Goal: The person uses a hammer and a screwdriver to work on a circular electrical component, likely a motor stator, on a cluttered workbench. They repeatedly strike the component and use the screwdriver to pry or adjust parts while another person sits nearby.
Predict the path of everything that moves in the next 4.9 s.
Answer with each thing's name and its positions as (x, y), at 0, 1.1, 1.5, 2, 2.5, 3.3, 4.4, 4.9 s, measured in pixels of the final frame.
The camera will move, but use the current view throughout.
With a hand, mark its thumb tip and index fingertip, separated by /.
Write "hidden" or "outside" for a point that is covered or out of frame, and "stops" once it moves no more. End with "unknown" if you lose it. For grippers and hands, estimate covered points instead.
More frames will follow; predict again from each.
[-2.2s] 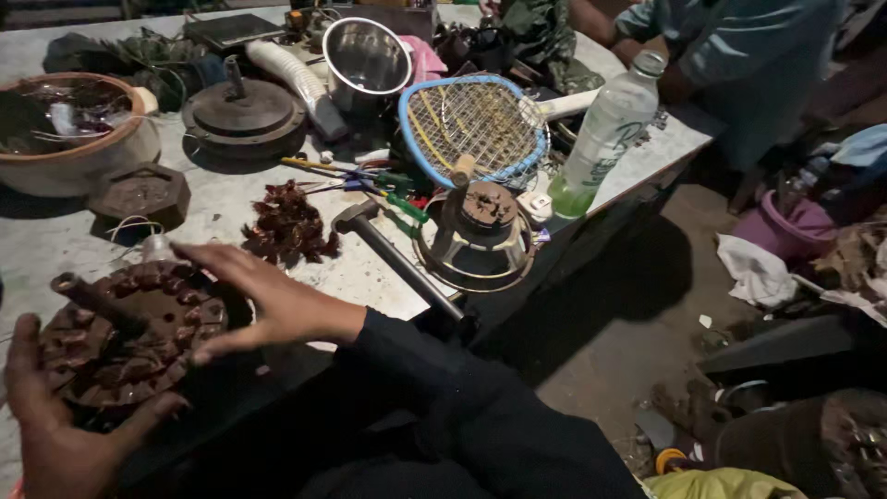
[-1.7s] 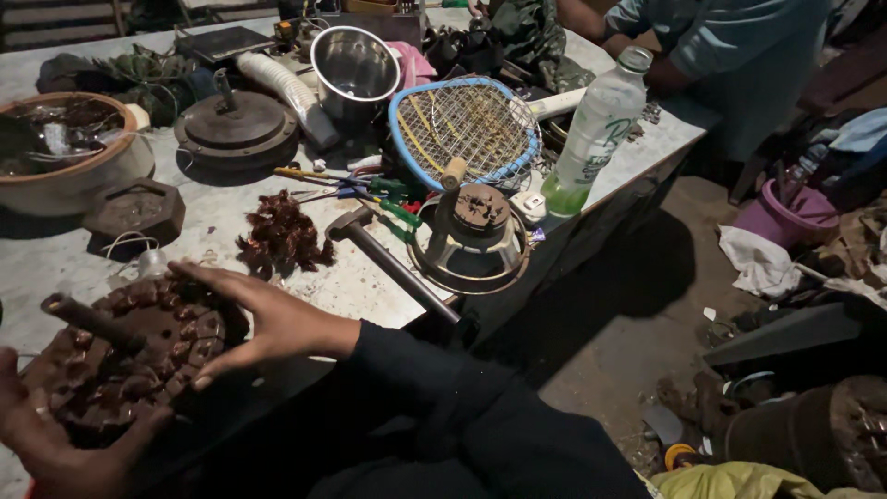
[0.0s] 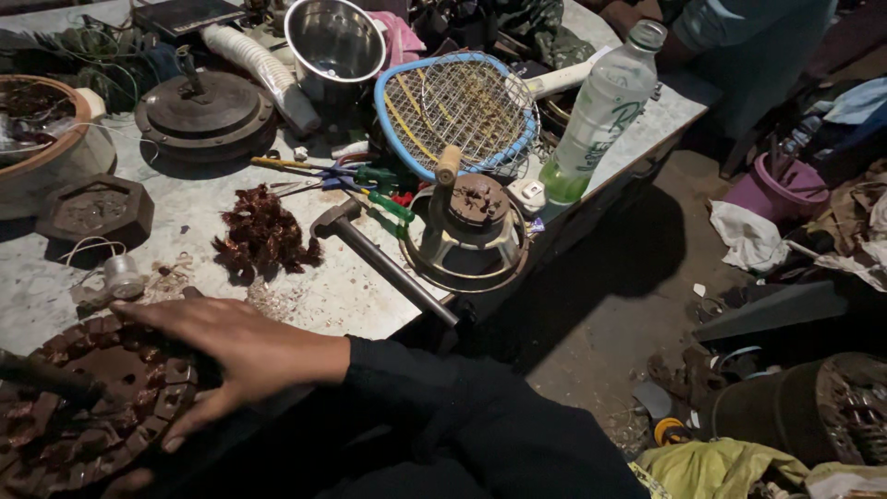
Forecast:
long screwdriver with yellow-sleeved shaft: (316, 169) (316, 169) (316, 169) (316, 169) (308, 173) (307, 171) (279, 179) (260, 341)
round motor stator with shaft: (94, 402) (127, 377) (127, 377) (127, 377) (115, 371) (119, 367) (122, 363) (104, 376)
left hand: (174, 406)/outside (47, 495)/outside outside (143, 439)/(44, 385) (88, 417)/(45, 406) (81, 413)/(27, 402) (8, 412)/outside (25, 443)/outside
right hand: (188, 450)/(123, 308) (316, 303)/(307, 277) (351, 256)/(340, 229) (392, 182)/(385, 174) (384, 168)/(385, 169) (376, 165)/(363, 138) (398, 234)/(387, 213) (448, 337)/(426, 302)

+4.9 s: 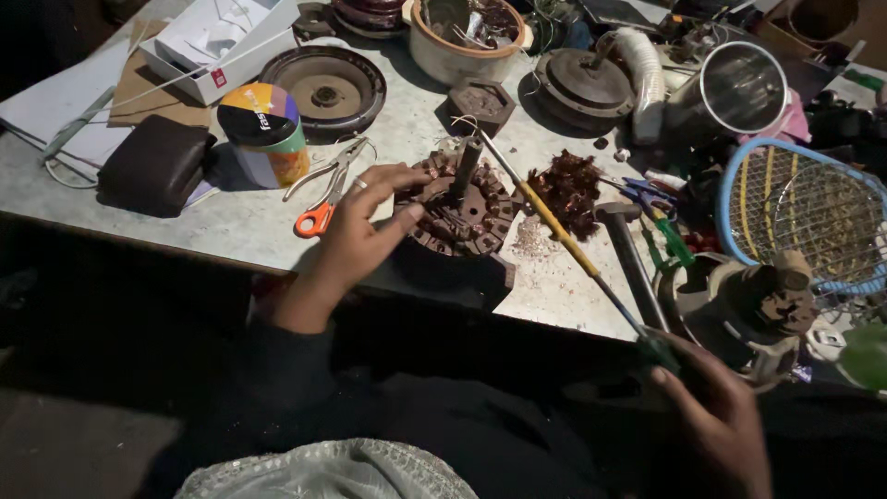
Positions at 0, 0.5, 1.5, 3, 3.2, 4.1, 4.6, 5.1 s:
long screwdriver with yellow-sleeved shaft: (579, 256) (591, 295) (497, 292) (599, 259) (592, 261) (578, 269) (610, 261) (622, 248)
left hand: (416, 207)/(420, 179) (418, 212)/(433, 187) (424, 225)/(433, 183) (406, 196)/(412, 186) (393, 172)/(395, 167) (330, 175)/(340, 212) (322, 167)/(327, 151) (411, 217)/(401, 184)
right hand: (659, 377)/(661, 336) (776, 447)/(734, 363) (575, 416)/(566, 353) (629, 390)/(652, 346) (626, 389)/(648, 346) (616, 390)/(633, 343) (654, 390)/(670, 339) (672, 402)/(681, 338)

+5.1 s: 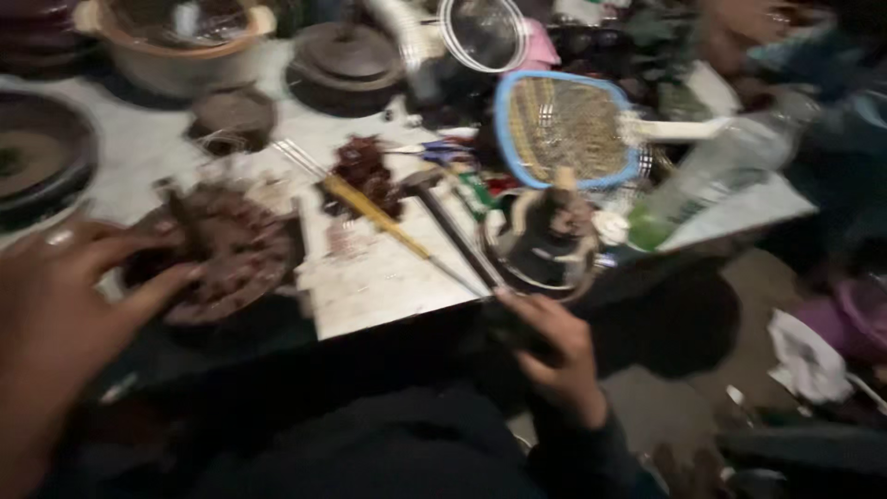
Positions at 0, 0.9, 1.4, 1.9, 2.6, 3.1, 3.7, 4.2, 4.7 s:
long screwdriver with yellow-sleeved shaft: (405, 238) (408, 233) (417, 229) (407, 231) (411, 230) (414, 239) (415, 267) (424, 276) (413, 254)
round motor stator with shaft: (211, 259) (200, 242) (192, 244) (199, 239) (209, 237) (228, 239) (208, 248) (210, 246) (185, 257)
left hand: (194, 272)/(165, 238) (184, 228)/(177, 224) (165, 235)/(170, 224) (144, 251)/(135, 239) (154, 220)/(154, 204) (197, 202)/(197, 194) (203, 246)/(194, 226) (199, 252)/(206, 224) (223, 273)/(162, 201)
right hand: (520, 347)/(505, 290) (512, 335)/(514, 285) (518, 334)/(521, 283) (514, 334)/(516, 283) (519, 333)/(518, 283) (530, 346)/(514, 287) (535, 350)/(509, 297) (552, 342)/(527, 299) (582, 315)/(538, 278)

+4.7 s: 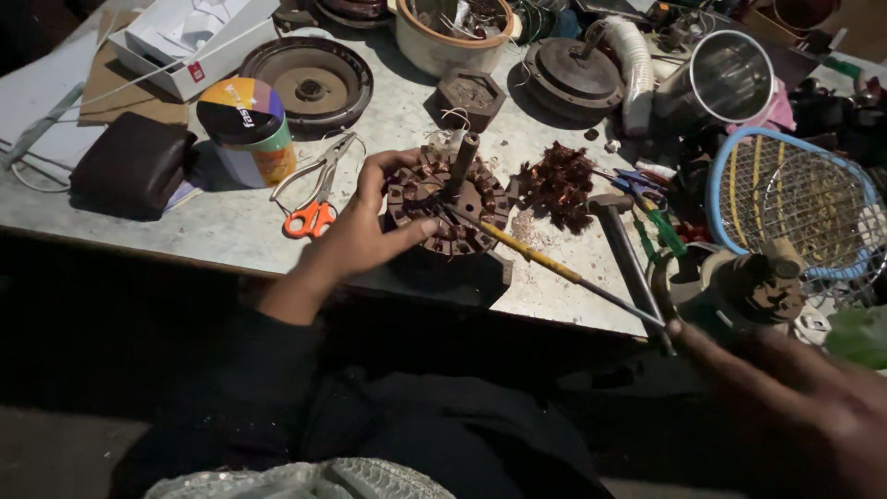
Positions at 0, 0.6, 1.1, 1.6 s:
long screwdriver with yellow-sleeved shaft: (565, 272) (523, 277) (508, 269) (627, 271)
left hand: (433, 226)/(413, 154) (437, 228)/(412, 147) (437, 227)/(432, 161) (434, 182)/(443, 157)
right hand: (731, 401)/(693, 344) (584, 373)/(589, 329) (542, 368)/(553, 336) (640, 387)/(661, 358)

